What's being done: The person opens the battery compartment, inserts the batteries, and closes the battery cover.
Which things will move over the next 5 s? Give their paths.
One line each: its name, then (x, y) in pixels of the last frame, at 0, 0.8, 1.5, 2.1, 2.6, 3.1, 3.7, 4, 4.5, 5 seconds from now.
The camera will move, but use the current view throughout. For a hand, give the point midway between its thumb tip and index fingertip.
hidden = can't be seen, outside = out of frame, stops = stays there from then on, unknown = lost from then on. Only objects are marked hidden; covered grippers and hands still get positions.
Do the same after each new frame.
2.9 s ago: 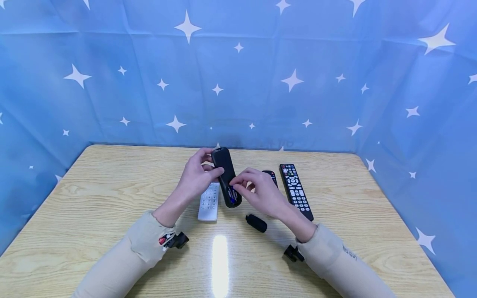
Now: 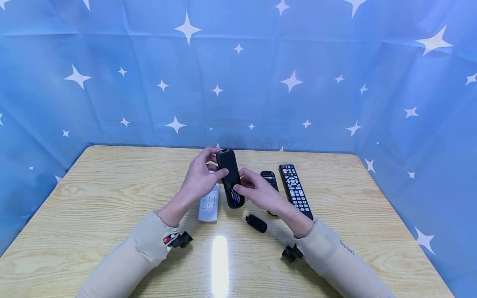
black battery cover: (256, 223) (256, 223) (256, 223) (256, 223) (256, 223) (255, 223) (253, 223) (250, 221) (242, 210) (234, 199)
right hand: (239, 185) (238, 187) (243, 191) (253, 212) (256, 219) (255, 218) (255, 218) (253, 217) (247, 205) (243, 196)

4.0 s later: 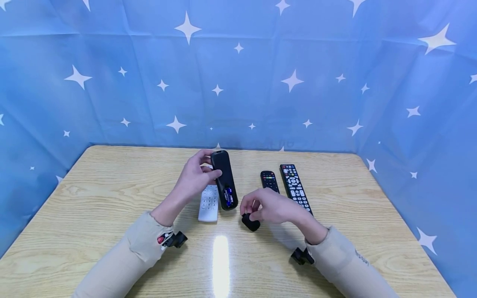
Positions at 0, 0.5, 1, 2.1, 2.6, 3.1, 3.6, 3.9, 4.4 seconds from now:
black battery cover: (250, 221) (242, 211) (234, 199) (234, 199) (235, 199) (237, 198) (236, 198) (236, 197) (239, 193)
right hand: (253, 217) (247, 206) (243, 196) (241, 193) (245, 186) (244, 187) (244, 187) (246, 188) (242, 192)

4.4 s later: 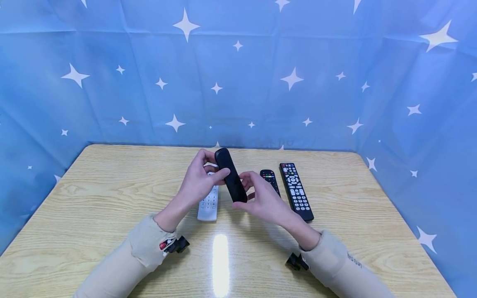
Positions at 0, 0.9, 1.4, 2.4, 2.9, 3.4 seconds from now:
black remote control: (230, 176) (230, 176) (225, 176) (196, 181) (188, 189) (187, 193)
left hand: (230, 165) (233, 160) (230, 158) (206, 162) (200, 171) (200, 176)
right hand: (241, 191) (239, 189) (240, 190) (261, 192) stops

